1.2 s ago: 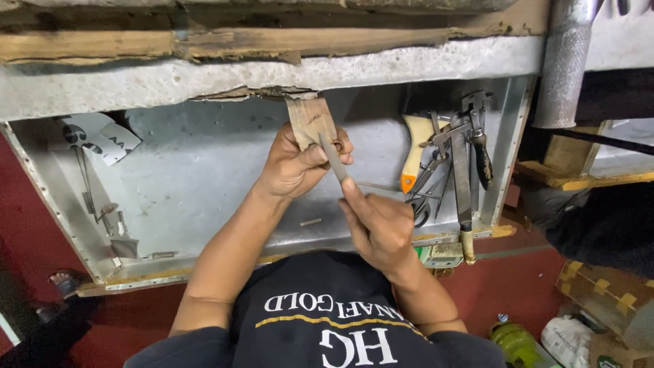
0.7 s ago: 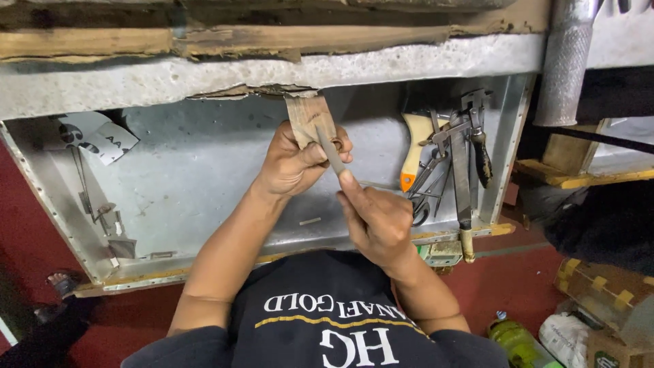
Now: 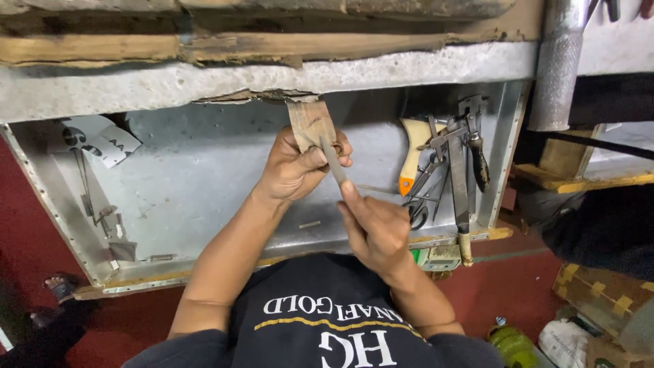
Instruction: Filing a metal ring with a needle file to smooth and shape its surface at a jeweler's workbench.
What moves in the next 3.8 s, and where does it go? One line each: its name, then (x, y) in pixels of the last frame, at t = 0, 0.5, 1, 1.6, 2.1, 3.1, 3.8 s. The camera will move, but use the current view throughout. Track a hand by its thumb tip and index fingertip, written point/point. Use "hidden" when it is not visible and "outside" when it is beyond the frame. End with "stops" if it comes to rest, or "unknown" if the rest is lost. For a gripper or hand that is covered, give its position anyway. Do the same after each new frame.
right hand: (345, 201)/(344, 182) (344, 197)/(343, 176) (344, 203)/(342, 179) (342, 201)/(340, 177) (341, 197)/(339, 174) (349, 204)/(348, 183) (349, 192)/(356, 175)

